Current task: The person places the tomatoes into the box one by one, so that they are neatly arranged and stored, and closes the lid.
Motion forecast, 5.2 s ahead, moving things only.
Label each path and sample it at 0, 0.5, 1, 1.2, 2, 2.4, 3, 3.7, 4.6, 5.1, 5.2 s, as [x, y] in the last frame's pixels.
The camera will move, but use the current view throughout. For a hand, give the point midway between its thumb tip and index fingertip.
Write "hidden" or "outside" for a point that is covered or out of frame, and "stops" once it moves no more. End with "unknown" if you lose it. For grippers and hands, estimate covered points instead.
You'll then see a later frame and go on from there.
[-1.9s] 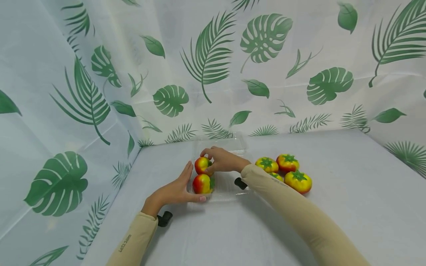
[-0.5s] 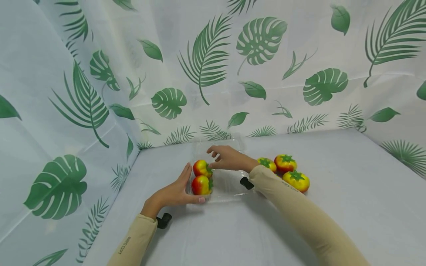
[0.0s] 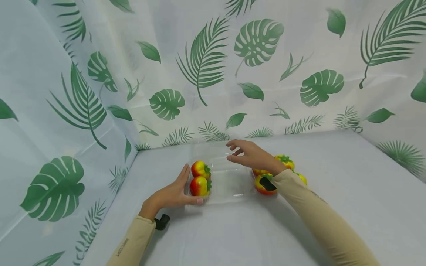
red and yellow tomato: [284, 162] [284, 162] [284, 162] [284, 162] [283, 163] [285, 162] [291, 158] [293, 145] [273, 143] [259, 143] [256, 143]
right hand: [233, 153] [261, 146] [284, 143] [289, 146] [285, 160] [288, 160] [292, 155] [295, 143] [277, 140] [263, 141] [261, 140]

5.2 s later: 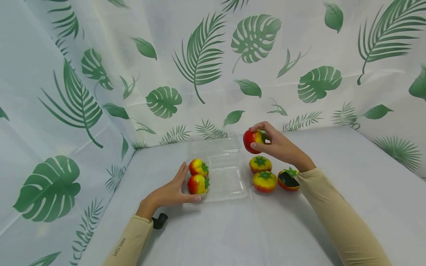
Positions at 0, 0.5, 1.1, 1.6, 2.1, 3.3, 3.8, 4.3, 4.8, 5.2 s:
red and yellow tomato: [254, 141] [236, 140] [218, 148] [218, 155] [217, 160] [216, 167] stops
right hand: [258, 138] [240, 137] [222, 147] [222, 154] [221, 160] [221, 167] [223, 165] [224, 162] [227, 157] [236, 154]

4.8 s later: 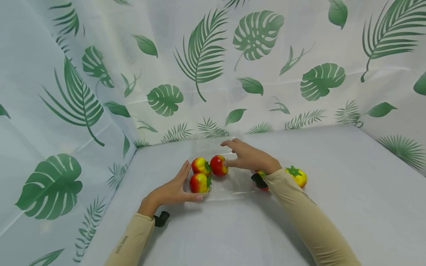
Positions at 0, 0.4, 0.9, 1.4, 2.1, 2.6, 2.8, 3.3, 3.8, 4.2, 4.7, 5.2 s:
red and yellow tomato: [296, 177] [296, 177] [296, 177] [296, 177] [294, 179] [295, 173] [295, 169] [294, 163] [290, 158] [286, 154] [285, 150] [283, 149]
right hand: [229, 156] [238, 152] [251, 152] [268, 159] [287, 175] [290, 172] [291, 168] [291, 161] [288, 155] [286, 150] [286, 146] [284, 145]

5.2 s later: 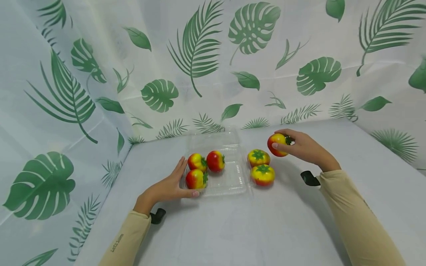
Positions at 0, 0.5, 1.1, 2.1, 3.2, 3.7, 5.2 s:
red and yellow tomato: [279, 145] [267, 141] [247, 142] [224, 161] [218, 176] stops
right hand: [280, 140] [269, 137] [249, 138] [226, 157] [220, 174] [220, 176] [222, 170]

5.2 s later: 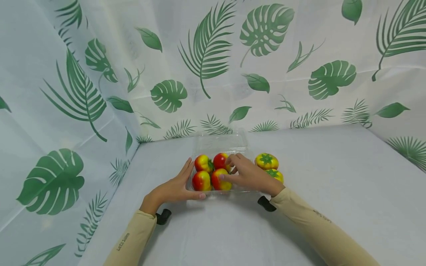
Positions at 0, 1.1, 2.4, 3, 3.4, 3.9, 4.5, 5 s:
red and yellow tomato: [266, 162] [266, 162] [266, 161] [269, 160] [271, 160] [272, 156] [269, 149] [264, 147]
right hand: [230, 173] [260, 145] [266, 160] [271, 160] [273, 158] [275, 154] [271, 143] [266, 141]

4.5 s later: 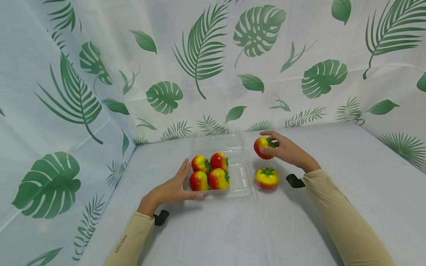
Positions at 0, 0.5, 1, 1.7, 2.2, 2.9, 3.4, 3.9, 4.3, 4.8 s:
red and yellow tomato: [264, 148] [259, 146] [249, 148] [238, 158] [236, 161] stops
right hand: [266, 142] [261, 140] [253, 145] [243, 155] [241, 160] [240, 161] [241, 160] [242, 159] [243, 156] [247, 156]

